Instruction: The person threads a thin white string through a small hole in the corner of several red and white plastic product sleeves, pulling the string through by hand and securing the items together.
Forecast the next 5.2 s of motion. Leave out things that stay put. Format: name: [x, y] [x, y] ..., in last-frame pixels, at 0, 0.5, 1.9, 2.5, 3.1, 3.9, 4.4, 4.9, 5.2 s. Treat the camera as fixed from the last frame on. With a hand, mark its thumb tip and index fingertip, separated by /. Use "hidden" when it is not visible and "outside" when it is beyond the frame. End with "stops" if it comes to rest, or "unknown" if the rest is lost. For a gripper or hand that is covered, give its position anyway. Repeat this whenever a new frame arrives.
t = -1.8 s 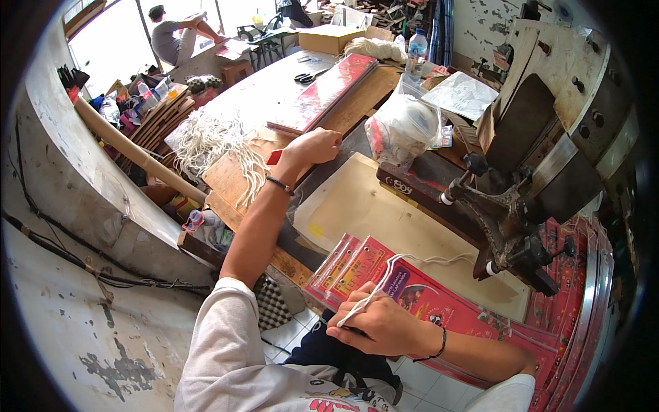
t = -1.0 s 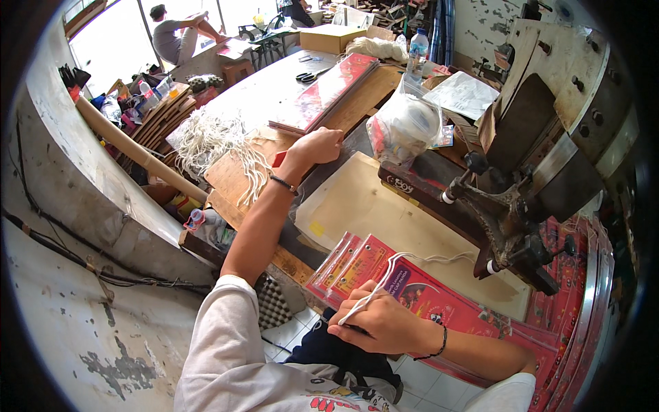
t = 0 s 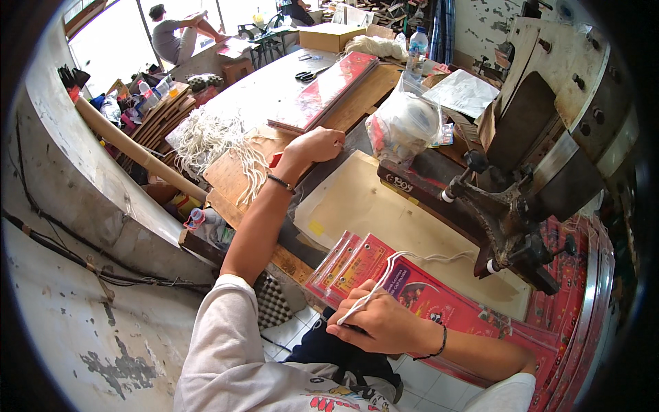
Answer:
left hand: [337, 145]/[338, 143] [337, 146]/[338, 147] [337, 141]/[329, 144] [338, 141]/[330, 144] [344, 152]/[332, 144] [342, 151]/[333, 140] [341, 151]/[334, 142] [339, 146]/[330, 147] [342, 146]/[341, 126]

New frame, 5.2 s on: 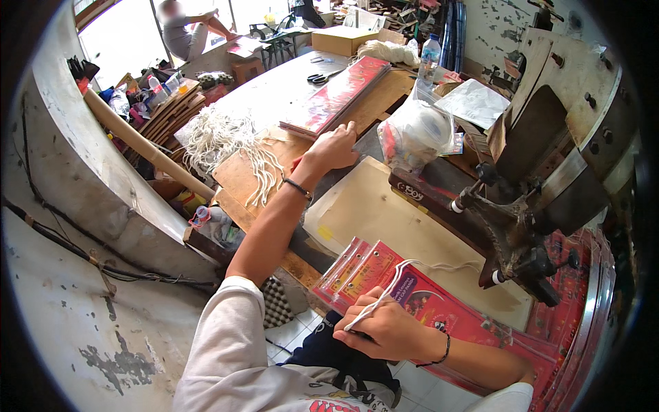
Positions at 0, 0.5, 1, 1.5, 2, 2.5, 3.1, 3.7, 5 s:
left hand: [350, 151]/[350, 131] [340, 149]/[356, 127] [349, 152]/[360, 141] [352, 138]/[344, 112] [350, 130]/[353, 116] [344, 133]/[368, 114] [364, 133]/[391, 121] [357, 153]/[375, 157] [355, 171]/[369, 178]

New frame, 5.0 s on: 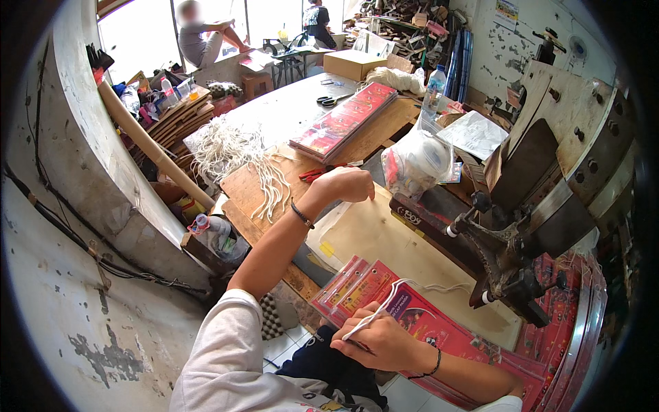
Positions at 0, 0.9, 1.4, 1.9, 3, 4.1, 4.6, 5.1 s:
white string: [384, 305] [383, 305] [384, 304] [383, 305] [417, 254] [401, 271] stops
left hand: [358, 194]/[371, 201] [350, 193]/[372, 198] [351, 193]/[371, 199] [350, 191]/[370, 198] [358, 310]/[353, 282] [354, 304]/[362, 272] stops
right hand: [336, 347]/[336, 341] [333, 346]/[339, 344] [335, 348]/[336, 342] [335, 346]/[337, 341] [395, 265]/[378, 266] [380, 279]/[380, 275] stops

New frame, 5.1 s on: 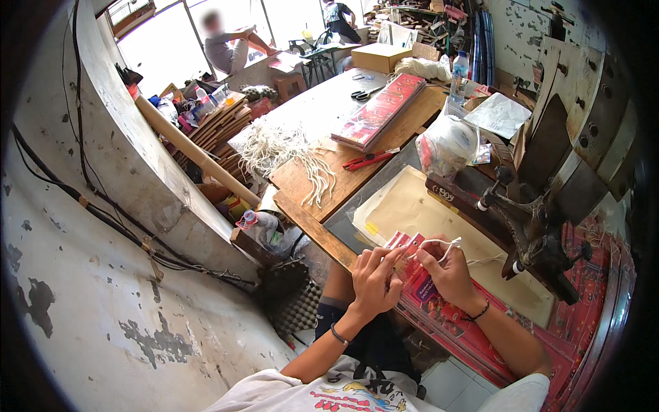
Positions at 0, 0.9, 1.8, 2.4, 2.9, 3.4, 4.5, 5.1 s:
white string: [438, 242] [439, 242] [439, 241] [440, 243] [427, 268] [439, 263] stops
red printed plastic sleeve: [454, 315] [454, 315] [452, 309] [450, 315] [446, 331] [445, 323] [446, 315] [446, 316]
left hand: [398, 275]/[403, 246] [400, 272]/[401, 248] [401, 259]/[398, 247] [394, 282]/[395, 247] [379, 303]/[383, 279] [384, 276]/[392, 260] [395, 273]/[402, 254] [392, 270]/[402, 252]
right hand: [419, 251]/[419, 252] [418, 251]/[419, 248] [419, 248]/[416, 244] [419, 254]/[414, 250] [395, 276]/[394, 268] [411, 263]/[415, 253] [408, 261]/[411, 254] [406, 262]/[410, 255]

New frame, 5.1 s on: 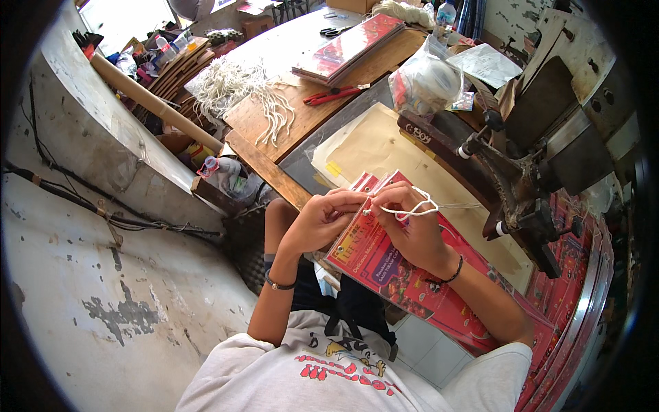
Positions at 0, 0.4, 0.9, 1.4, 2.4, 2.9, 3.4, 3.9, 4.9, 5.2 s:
white string: [407, 212] [407, 212] [408, 210] [404, 205] [407, 226] [409, 222] [405, 212] [406, 208] [379, 179] [379, 179]
left hand: [358, 218]/[370, 198] [357, 221]/[370, 198] [365, 220]/[370, 206] [364, 218]/[367, 210] [360, 219]/[363, 196] [359, 215]/[368, 201] [359, 221]/[364, 210] [354, 216]/[355, 210] [348, 214]/[363, 195] [350, 215]/[362, 201]

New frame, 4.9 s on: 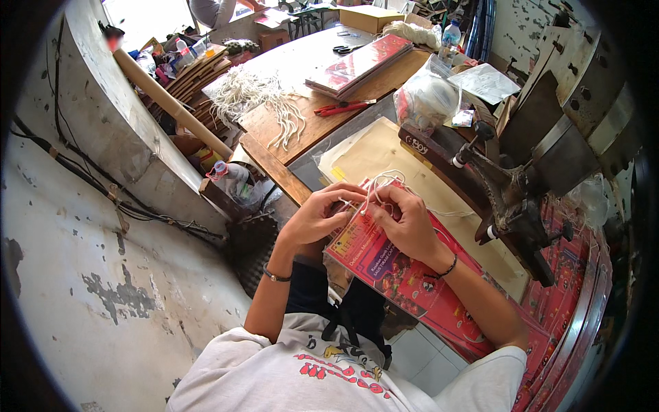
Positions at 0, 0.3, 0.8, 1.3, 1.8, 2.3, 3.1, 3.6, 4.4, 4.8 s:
white string: [379, 183] [379, 183] [372, 185] [370, 189] [395, 190] [387, 194] [382, 193] [378, 190] [390, 190] [384, 190]
left hand: [349, 215]/[364, 199] [350, 217]/[363, 204] [350, 199]/[348, 203] [344, 196]/[349, 196] [375, 225]/[384, 195] [380, 204]/[384, 198] [325, 188]/[348, 176] [348, 197]/[348, 187] [356, 232]/[361, 205] [338, 212]/[337, 208]
right hand: [371, 207]/[373, 201] [377, 201]/[377, 199] [371, 206]/[374, 200] [357, 235]/[383, 202] [412, 178]/[394, 202] [407, 179]/[397, 206] [404, 183]/[400, 211] [392, 192]/[389, 209] [385, 194]/[382, 202] [382, 197]/[380, 204]

